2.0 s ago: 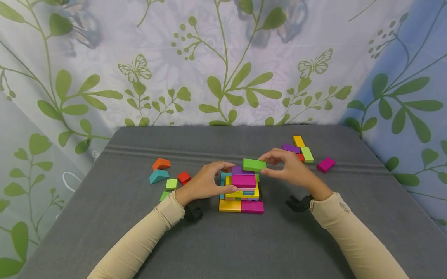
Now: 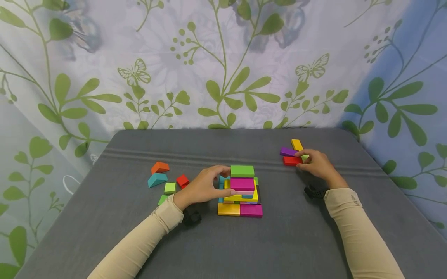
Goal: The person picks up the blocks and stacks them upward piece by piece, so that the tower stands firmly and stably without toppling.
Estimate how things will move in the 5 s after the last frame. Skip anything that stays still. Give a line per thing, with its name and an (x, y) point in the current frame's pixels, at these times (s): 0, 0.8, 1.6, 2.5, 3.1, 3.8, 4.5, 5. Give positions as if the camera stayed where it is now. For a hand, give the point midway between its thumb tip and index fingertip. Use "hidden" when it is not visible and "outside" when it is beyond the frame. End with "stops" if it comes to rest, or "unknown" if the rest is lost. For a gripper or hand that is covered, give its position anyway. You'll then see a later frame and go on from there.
red rectangular block: (292, 161) (290, 164) (270, 159) (247, 185) (243, 184) stops
right hand: (300, 161) (297, 165) (278, 162) (255, 188) (251, 187) (256, 178) (299, 158) (299, 161)

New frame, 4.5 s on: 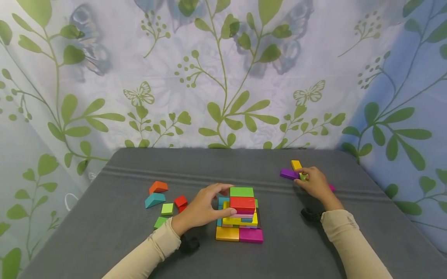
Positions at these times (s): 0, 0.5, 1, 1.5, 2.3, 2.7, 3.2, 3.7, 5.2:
purple rectangular block: (289, 174) (288, 175) (283, 171) (264, 169) (242, 187) stops
magenta rectangular block: (332, 188) (332, 188) (332, 188) (332, 188) (332, 188) (332, 188) (332, 188) (332, 188) (309, 183)
right hand: (299, 177) (298, 180) (293, 175) (275, 172) (255, 190) (255, 189) (286, 168) (325, 164) (319, 185)

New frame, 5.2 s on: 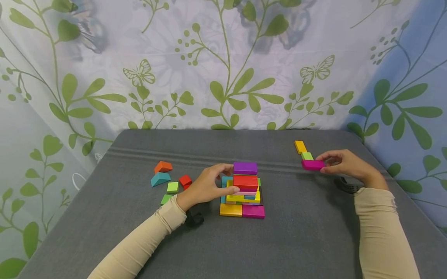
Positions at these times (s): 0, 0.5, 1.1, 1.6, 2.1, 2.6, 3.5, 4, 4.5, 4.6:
magenta rectangular block: (314, 164) (302, 161) (285, 159) (260, 167) (247, 181) (246, 179) stops
left hand: (239, 180) (240, 180) (239, 180) (240, 181) (240, 180) (240, 180) (242, 173) (241, 173) (231, 165) (224, 168)
right hand: (323, 167) (314, 163) (295, 162) (271, 171) (260, 185) (258, 184) (255, 175) stops

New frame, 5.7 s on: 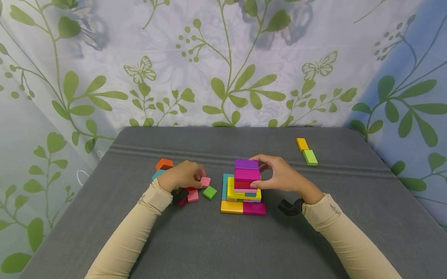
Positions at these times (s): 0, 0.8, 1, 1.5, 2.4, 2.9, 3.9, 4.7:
small pink square block: (205, 181) (228, 158) (233, 159) (241, 161) stops
small green square block: (210, 192) (210, 192) (210, 192) (210, 192) (210, 192) (210, 192) (222, 146) (255, 155)
left hand: (206, 182) (228, 160) (234, 162) (243, 163) (225, 172) (212, 194) (225, 150) (256, 158)

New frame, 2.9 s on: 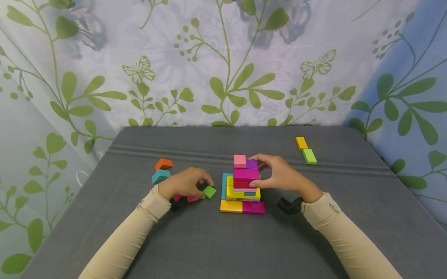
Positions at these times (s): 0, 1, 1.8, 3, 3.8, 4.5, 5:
small green square block: (210, 192) (221, 146) (254, 155) (252, 160) stops
small orange-red square block: hidden hidden hidden hidden hidden (185, 175) (207, 162)
left hand: (212, 193) (224, 150) (255, 157) (248, 165) (211, 174) (186, 175) (208, 165)

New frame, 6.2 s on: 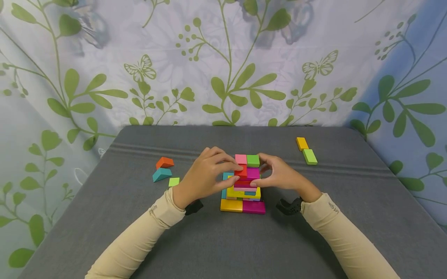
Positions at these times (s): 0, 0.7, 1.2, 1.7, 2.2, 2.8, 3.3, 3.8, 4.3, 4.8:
small red square block: (191, 184) (191, 184) (191, 184) (190, 184) (203, 171) (229, 155) (254, 165) stops
left hand: (241, 174) (241, 173) (211, 174) (193, 186) (206, 175) (232, 160) (256, 167) (256, 171) (247, 164) (243, 166)
right hand: (255, 177) (256, 177) (256, 176) (255, 176) (256, 176) (255, 176) (253, 175) (255, 177) (254, 175) (253, 167)

